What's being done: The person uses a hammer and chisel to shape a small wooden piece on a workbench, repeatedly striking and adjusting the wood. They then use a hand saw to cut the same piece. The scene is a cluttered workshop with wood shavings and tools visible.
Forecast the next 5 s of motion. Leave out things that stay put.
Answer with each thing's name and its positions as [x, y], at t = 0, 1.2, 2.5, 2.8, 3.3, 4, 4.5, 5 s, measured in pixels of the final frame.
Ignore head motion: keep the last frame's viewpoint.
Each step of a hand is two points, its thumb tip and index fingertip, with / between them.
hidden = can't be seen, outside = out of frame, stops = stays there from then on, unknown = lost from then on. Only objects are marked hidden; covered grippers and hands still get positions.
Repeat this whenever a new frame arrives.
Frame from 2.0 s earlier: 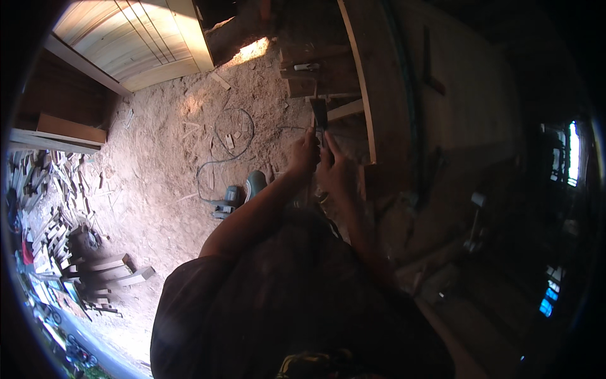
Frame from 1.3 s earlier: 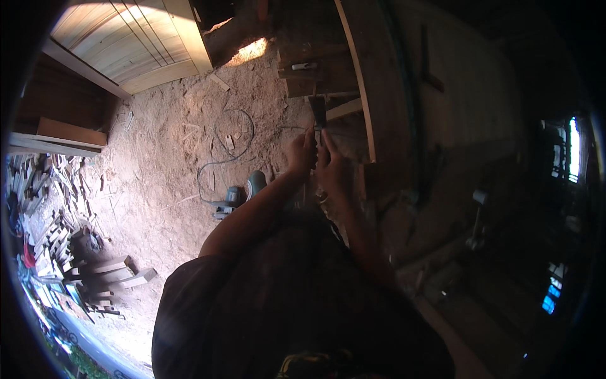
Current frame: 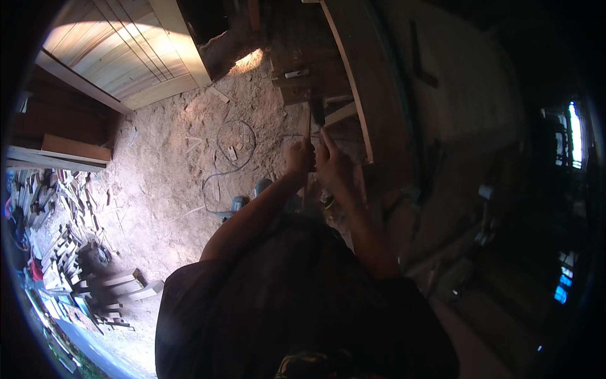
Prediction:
wide-blade chisel: [320, 127] [315, 131] [318, 118] [321, 116] [316, 128] [315, 123] [321, 114] [317, 128]

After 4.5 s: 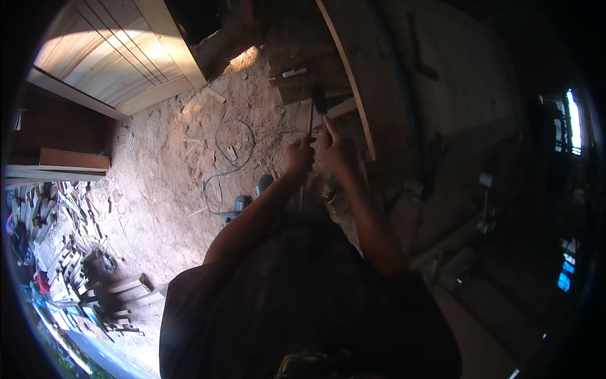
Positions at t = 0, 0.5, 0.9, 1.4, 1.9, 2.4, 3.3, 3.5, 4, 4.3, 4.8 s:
wide-blade chisel: [322, 116] [319, 130] [322, 124] [325, 111] [378, 106] [437, 114] [439, 129] stops
thin wooden stick: [308, 138] [312, 145] [313, 141] [309, 133] [307, 164] [246, 179] [413, 113] [409, 105] [405, 106] [443, 153] [442, 140]
hammer with green and black handle: hidden hidden hidden hidden hidden hidden hidden [437, 201] [435, 224] [465, 230] [526, 243]
left hand: [308, 135]/[315, 143] [311, 137]/[319, 144] [316, 135]/[319, 143] [313, 139]/[309, 144] [299, 178]/[296, 175] [246, 173]/[241, 156] [416, 132]/[413, 127] [415, 121]/[412, 116] [409, 125]/[410, 119] [426, 159]/[430, 156] [428, 155]/[428, 152]
right hand: [321, 138]/[325, 123] [322, 142]/[326, 126] [324, 139]/[329, 123] [324, 129]/[333, 111] [346, 126]/[353, 125] [420, 106]/[412, 111] [425, 178]/[427, 175] [431, 207]/[430, 204] [427, 227]/[427, 225] [454, 234]/[453, 229] [501, 257]/[497, 252]

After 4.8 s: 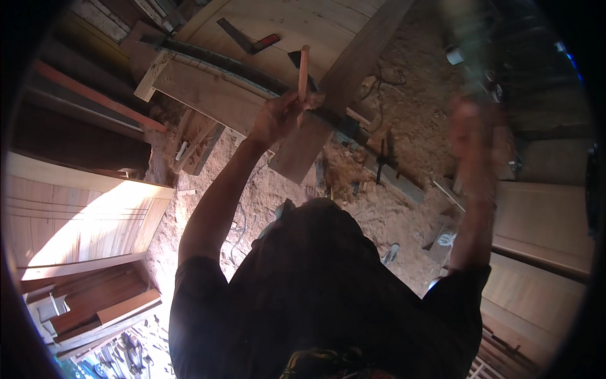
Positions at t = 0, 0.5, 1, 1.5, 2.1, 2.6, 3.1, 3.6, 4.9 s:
thin wooden stick: [303, 81] [305, 82] [311, 84] [315, 85] [313, 88] [311, 87] [311, 86] [311, 87] [318, 112]
hammer with green and black handle: [473, 62] [393, 77] [393, 98] [397, 110] [374, 178] [364, 79] [381, 110] [584, 206] [407, 194]
left hand: [304, 104]/[305, 101] [304, 107]/[306, 103] [305, 106]/[310, 99] [307, 111]/[310, 105] [303, 108]/[309, 104] [305, 110]/[307, 106] [306, 108]/[308, 102] [305, 108]/[308, 104] [276, 147]/[287, 140]
right hand: [456, 115]/[450, 115] [430, 117]/[435, 119] [422, 134]/[425, 132] [396, 145]/[409, 140] [383, 176]/[398, 170] [400, 122]/[412, 124] [392, 154]/[405, 150] [434, 125]/[444, 91] [396, 211]/[400, 218]

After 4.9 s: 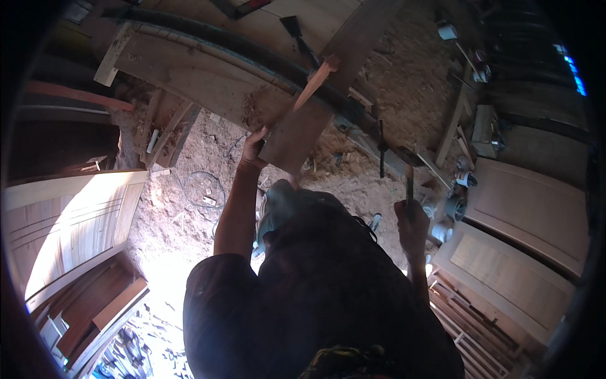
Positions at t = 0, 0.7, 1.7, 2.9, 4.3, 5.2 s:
thin wooden stick: [311, 87] [308, 79] [317, 71] [307, 87] [307, 87] [306, 78]
hammer with green and black handle: [409, 188] [471, 92] [429, 102] [416, 162] [383, 175] [400, 90]
left hand: [262, 128]/[274, 118] [306, 104]/[302, 90] [314, 93]/[316, 84] [259, 108]/[259, 104] [244, 120]/[266, 110] [304, 99]/[304, 87]
right hand: [398, 205]/[400, 210] [462, 145]/[453, 138] [427, 138]/[428, 129] [413, 183]/[407, 192] [379, 192]/[379, 197] [431, 130]/[419, 117]

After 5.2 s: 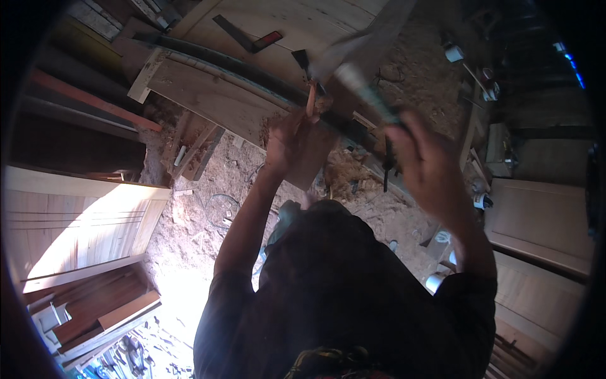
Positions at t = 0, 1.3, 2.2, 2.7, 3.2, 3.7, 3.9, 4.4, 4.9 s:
hammer with green and black handle: [374, 99] [375, 160] [392, 178] [380, 175] [374, 152] [313, 98] [315, 108] [313, 101] [313, 101]
left hand: [311, 121]/[311, 111] [285, 81]/[306, 87] [259, 149]/[276, 142] [257, 151]/[276, 139] [249, 172]/[257, 174] [254, 242]/[256, 244] [255, 226]/[255, 228] [270, 193]/[270, 195] [283, 218]/[284, 217]
right hand: [403, 128]/[395, 120] [380, 173]/[374, 177] [386, 187]/[384, 187] [373, 187]/[373, 185] [369, 162]/[369, 155] [331, 111]/[332, 95] [365, 130]/[369, 116] [363, 267]/[361, 270] [358, 261]/[357, 264]

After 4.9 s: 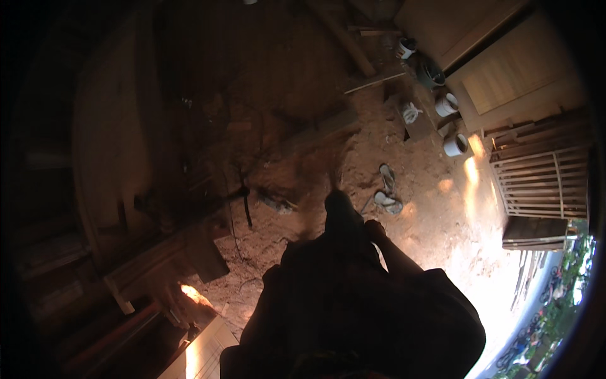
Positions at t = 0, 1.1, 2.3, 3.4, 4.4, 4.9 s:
hand saw with yellow handle: hidden hidden outside outside outside [266, 9]
left hand: [277, 265]/[279, 263] [304, 90]/[304, 94] [300, 8]/[301, 14] outside [321, 38]/[321, 41] [358, 44]/[357, 45]
right hand: [360, 228]/[364, 230] [386, 83]/[384, 84] [364, 12]/[365, 13] [371, 2]/[375, 7] outside [251, 19]/[259, 14]

